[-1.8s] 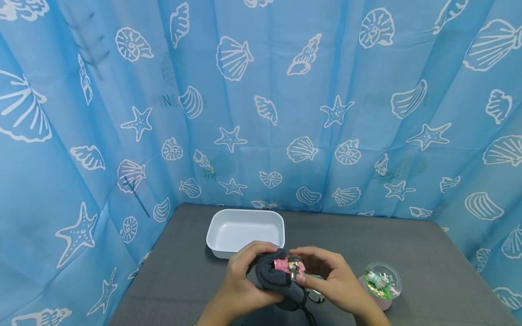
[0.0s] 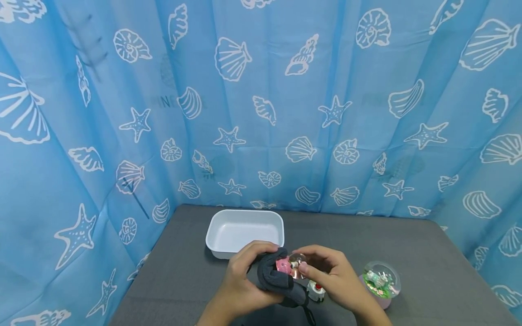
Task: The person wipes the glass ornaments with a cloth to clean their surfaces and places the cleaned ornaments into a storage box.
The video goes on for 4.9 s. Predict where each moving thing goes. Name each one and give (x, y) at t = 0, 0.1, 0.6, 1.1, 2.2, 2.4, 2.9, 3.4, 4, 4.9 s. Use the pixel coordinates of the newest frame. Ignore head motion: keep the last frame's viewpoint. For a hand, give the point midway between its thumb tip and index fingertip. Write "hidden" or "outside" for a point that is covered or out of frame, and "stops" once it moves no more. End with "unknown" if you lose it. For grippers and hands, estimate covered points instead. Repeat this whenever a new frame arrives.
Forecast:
dark gray cloth: (275, 278) (275, 278) (276, 277) (277, 276) (271, 274) (259, 274) (233, 292) (218, 300) (204, 305) (197, 308)
small snow globe with bright pink base: (291, 266) (291, 266) (293, 265) (295, 263) (305, 256) (299, 258) (277, 257) (262, 247) (241, 239) (224, 231)
left hand: (287, 269) (287, 269) (288, 269) (286, 268) (279, 266) (270, 269) (242, 283) (229, 292) (217, 295) (209, 297)
right hand: (304, 259) (303, 259) (307, 258) (309, 256) (319, 250) (312, 251) (287, 252) (270, 243) (249, 235) (227, 230)

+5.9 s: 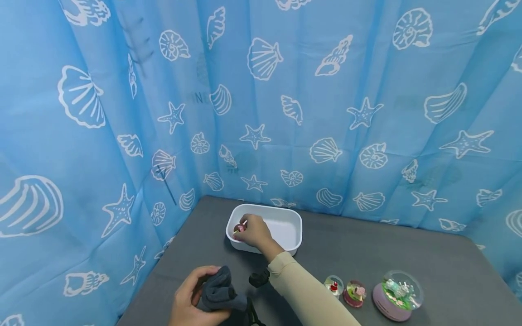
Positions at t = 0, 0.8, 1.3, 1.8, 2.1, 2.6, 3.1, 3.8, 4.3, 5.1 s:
dark gray cloth: (219, 292) (229, 291) (235, 290) (240, 290) (244, 290) (248, 291) (248, 292) (247, 293) (248, 293) (251, 295)
left hand: (229, 285) (239, 286) (245, 284) (250, 284) (253, 285) (257, 285) (258, 287) (256, 288) (257, 289) (261, 292)
right hand: (242, 231) (251, 225) (267, 235) (303, 252) (317, 261) (325, 274) (345, 301) (344, 309) (339, 303) (330, 300)

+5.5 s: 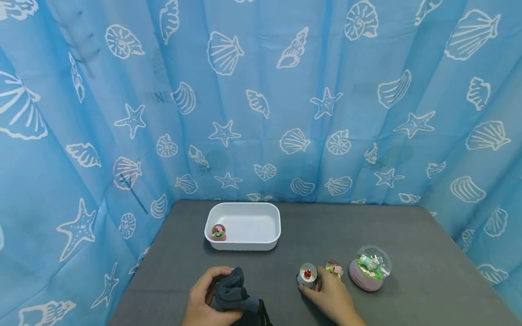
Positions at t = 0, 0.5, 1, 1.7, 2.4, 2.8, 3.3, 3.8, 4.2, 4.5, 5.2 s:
dark gray cloth: (232, 292) (234, 293) (240, 293) (248, 293) (255, 300) (257, 299) (258, 299) (257, 299) (255, 298) stops
small snow globe with white base and red figure: (307, 276) (301, 283) (294, 281) (282, 287) (278, 291) (277, 291) (274, 289) stops
left hand: (242, 287) (244, 288) (250, 286) (259, 287) (263, 292) (266, 291) (268, 290) (269, 290) (265, 290) (267, 286) (268, 284)
right hand: (309, 287) (303, 291) (303, 283) (294, 283) (290, 286) (287, 287) (285, 287) (285, 286) stops

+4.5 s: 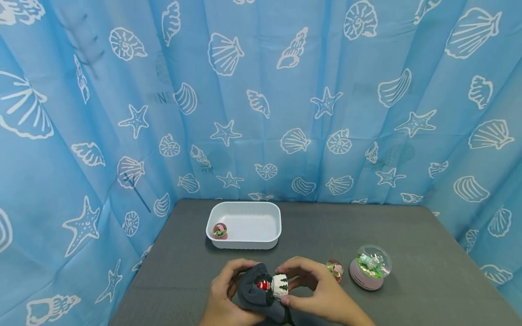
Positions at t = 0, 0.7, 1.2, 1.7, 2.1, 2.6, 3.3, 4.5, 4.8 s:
small snow globe with white base and red figure: (272, 285) (271, 283) (271, 282) (269, 282) (269, 281) (269, 278) (269, 276) stops

